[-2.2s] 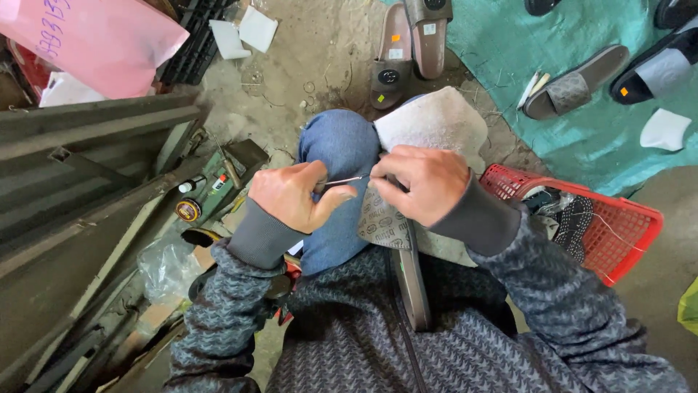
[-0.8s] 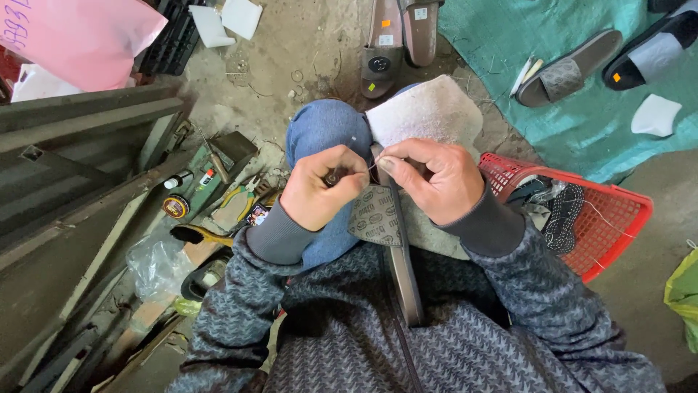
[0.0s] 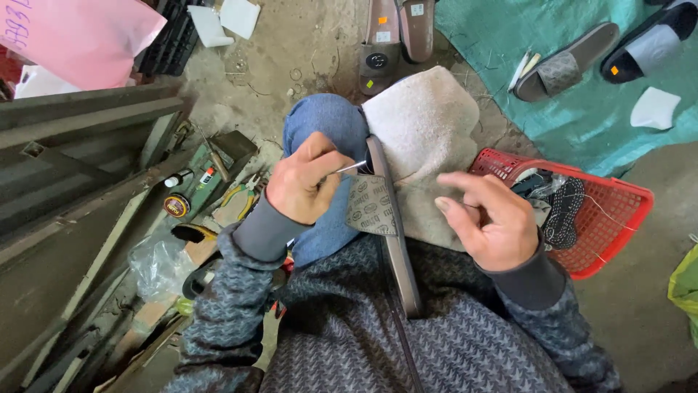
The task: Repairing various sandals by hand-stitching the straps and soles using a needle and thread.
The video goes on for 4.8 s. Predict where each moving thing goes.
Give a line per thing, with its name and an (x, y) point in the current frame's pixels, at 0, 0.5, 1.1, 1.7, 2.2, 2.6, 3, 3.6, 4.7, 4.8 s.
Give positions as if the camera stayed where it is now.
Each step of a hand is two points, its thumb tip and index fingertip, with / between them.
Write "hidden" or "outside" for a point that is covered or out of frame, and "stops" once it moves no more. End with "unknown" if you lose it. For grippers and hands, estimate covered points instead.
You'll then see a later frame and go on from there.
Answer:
taupe slide sandal with patterned strap: (390, 225) (390, 228) (448, 230) (460, 227) (391, 228) (391, 228) (391, 228) (448, 218) (492, 207) (493, 207)
stitching awl with metal needle: (338, 171) (341, 169) (366, 149) (371, 145) (239, 183) (255, 180) (262, 189) (289, 186) (362, 154) (363, 154)
thin dark thread: (401, 180) (401, 180) hidden hidden (434, 204) (436, 187) (434, 182) (549, 168) stops
left hand: (335, 162)/(350, 168) (339, 160)/(355, 163) (372, 150)/(389, 137) (379, 146)/(386, 143) (271, 180)/(278, 176) (268, 177)/(284, 175) (276, 183)/(287, 174) (276, 208)/(287, 184) (379, 162)/(391, 147) (379, 161)/(391, 147)
right hand: (442, 202)/(443, 183) (415, 261)/(383, 261) (425, 266)/(469, 192) (452, 253)/(468, 211) (440, 225)/(439, 203) (506, 163)/(511, 183) (594, 206)/(593, 185) (449, 233)/(462, 176) (485, 251)/(522, 161) (483, 252)/(523, 163)

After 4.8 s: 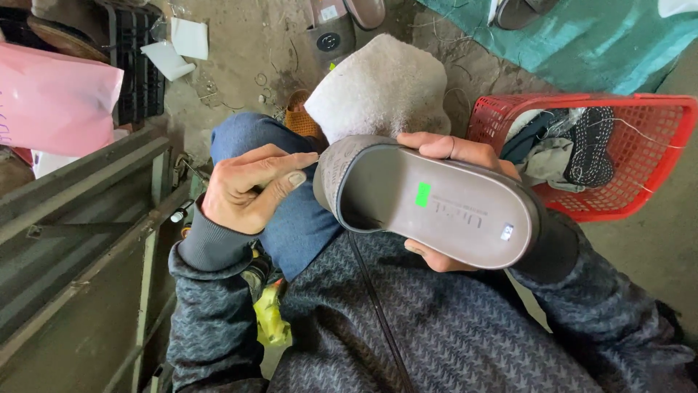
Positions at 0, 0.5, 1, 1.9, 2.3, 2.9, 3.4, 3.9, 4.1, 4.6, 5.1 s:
taupe slide sandal with patterned strap: (425, 200) (426, 197) (423, 197) (409, 201) (390, 219) (365, 246) stops
stitching awl with metal needle: (281, 172) (284, 173) (301, 173) (294, 170) (289, 180) (277, 179) (284, 176) stops
left hand: (300, 176)/(313, 155) (300, 178)/(313, 158) (305, 190)/(314, 168) (298, 187)/(303, 165) (294, 192)/(305, 170) (288, 186)/(299, 171) (292, 184)/(306, 169) (291, 186)/(305, 171) (292, 183)/(309, 172) (291, 187)/(305, 174) (290, 185)/(308, 170)
right hand: (415, 256)/(433, 148) (416, 235)/(436, 143) (423, 223)/(425, 151) (415, 223)/(410, 166) (403, 248)/(401, 172) (380, 234)/(358, 206) (367, 232)/(357, 208) (371, 236)/(354, 212) (380, 240)/(357, 212) (377, 239)/(356, 213) (383, 240)/(359, 212)

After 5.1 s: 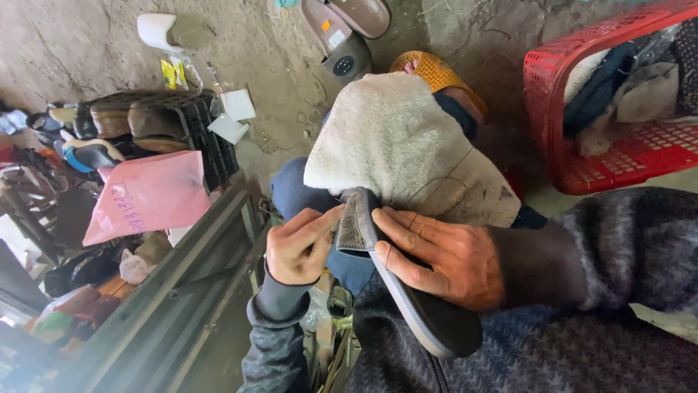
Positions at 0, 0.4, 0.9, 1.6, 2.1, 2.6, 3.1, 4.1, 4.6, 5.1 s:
taupe slide sandal with patterned strap: (399, 275) (398, 274) (400, 274) (400, 290) (394, 274) (380, 283) (384, 271) (367, 273) (379, 307) (372, 262)
stitching awl with metal needle: (322, 224) (321, 224) (324, 223) (317, 254) (317, 224) (312, 240) (330, 254) (332, 271) (326, 276) (319, 281)
thin dark thread: (445, 180) (445, 180) (445, 180) (445, 180) (445, 180) (445, 180) (445, 180) (357, 249) (269, 329) (368, 253)
left hand: (328, 227)/(340, 209) (331, 228)/(341, 209) (332, 227)/(341, 209) (331, 261)/(329, 237) (324, 225)/(334, 207) (323, 243)/(330, 227) (328, 262)/(336, 250) (317, 276)/(323, 277) (312, 303)/(321, 300) (319, 289)/(327, 274)
right hand: (411, 273)/(382, 250) (410, 271)/(381, 249) (409, 268)/(380, 249) (408, 290)/(374, 259) (407, 258)/(371, 239) (386, 278)/(361, 262) (437, 162)/(437, 147) (357, 254)/(348, 263) (254, 348)/(243, 351) (358, 277)/(351, 273)

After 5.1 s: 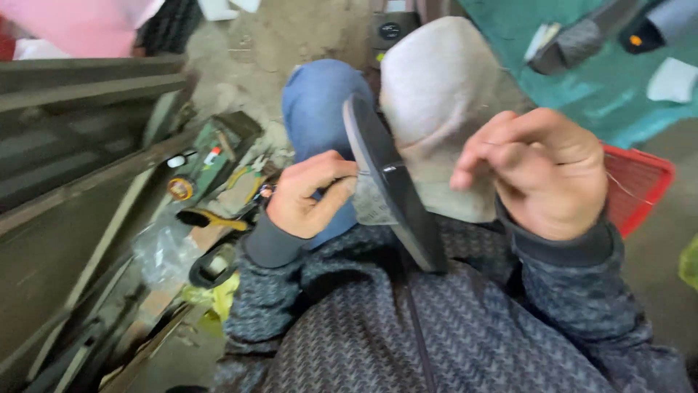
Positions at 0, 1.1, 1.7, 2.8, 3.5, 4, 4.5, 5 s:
taupe slide sandal with patterned strap: (393, 191) (410, 184) (407, 184) (417, 178) (421, 170) (420, 166) (428, 176) (454, 209)
stitching awl with metal needle: (351, 176) (383, 147) (347, 138) (321, 127) (387, 125) (343, 111) (386, 111) (434, 126)
thin dark thread: (489, 144) (435, 148) hidden (358, 159) (362, 155) (366, 152) (408, 142) (458, 131)
left hand: (351, 182)/(362, 173) (390, 161)/(380, 148) (385, 165)/(318, 143) (349, 129)/(299, 138) (396, 119)/(405, 116) (366, 115)/(374, 111) (400, 119)/(403, 116) (434, 121)/(451, 105)
right hand: (495, 151)/(484, 147) (479, 130)/(461, 126) (437, 193)/(404, 119) (490, 185)/(492, 203) (424, 230)/(451, 155) (423, 212)/(443, 151) (451, 207)/(460, 152) (474, 214)/(475, 149)

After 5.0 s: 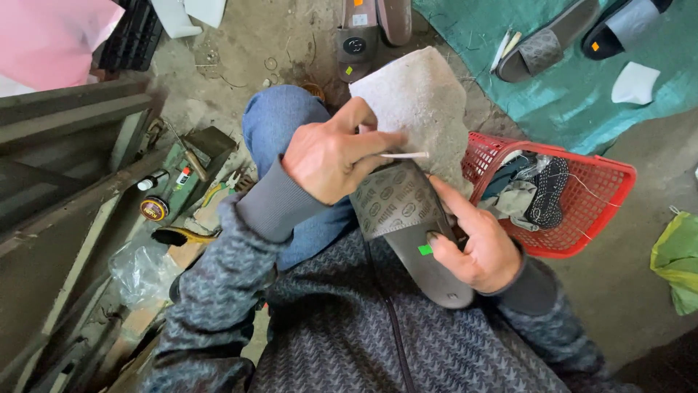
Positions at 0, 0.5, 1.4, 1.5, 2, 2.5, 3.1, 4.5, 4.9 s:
taupe slide sandal with patterned strap: (412, 231) (432, 231) (425, 246) (432, 246) (423, 233) (360, 226) (360, 226) (447, 222) (504, 181)
stitching awl with metal needle: (384, 156) (347, 126) (340, 151) (346, 150) (286, 152) (239, 164) (213, 145) (394, 196) (332, 164)
thin dark thread: (403, 163) (450, 151) (387, 143) (393, 142) (391, 132) (391, 125) (419, 124) (330, 130) (330, 130)
left hand: (384, 151)/(398, 136) (339, 132)/(336, 130) (335, 167)/(338, 164) (343, 167)/(341, 164) (328, 160)/(320, 166) (254, 165)/(244, 173) (211, 172)/(209, 156) (368, 222)/(391, 189) (313, 186)/(323, 160)
right hand: (430, 237)/(428, 174) (456, 203)/(441, 136) (436, 224)/(404, 149) (443, 226)/(409, 145) (436, 206)/(406, 125) (423, 130)/(479, 150) (444, 210)/(467, 140) (411, 245)/(481, 184) (460, 211)/(515, 139)

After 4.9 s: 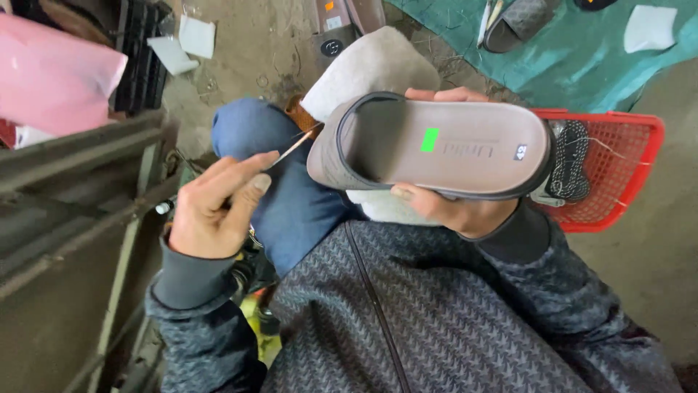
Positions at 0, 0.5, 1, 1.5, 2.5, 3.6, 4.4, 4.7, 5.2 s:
taupe slide sandal with patterned strap: (428, 144) (436, 139) (436, 136) (425, 154) (371, 196) (378, 193) (335, 230) (342, 207) (347, 206)
stitching awl with metal needle: (279, 157) (294, 130) (295, 127) (294, 147) (282, 148) (293, 140) (290, 187) (295, 175) (305, 172)
thin dark thread: (316, 127) (316, 127) (316, 127) (316, 127) (316, 127) (316, 127) (316, 127) (398, 211) (348, 183)
left hand: (262, 179)/(272, 155) (301, 139)/(314, 117) (300, 136)/(314, 120) (305, 159)/(314, 137) (281, 157)/(304, 143) (299, 150)/(321, 136) (289, 193)/(302, 183) (292, 177)/(305, 172) (306, 178)/(313, 173)
right hand: (402, 184)/(437, 101) (416, 146)/(425, 86) (400, 177)/(435, 81) (406, 182)/(424, 93) (382, 190)/(355, 161) (381, 183)/(360, 159) (348, 153)/(350, 154) (404, 184)/(398, 189) (356, 175)/(348, 158)

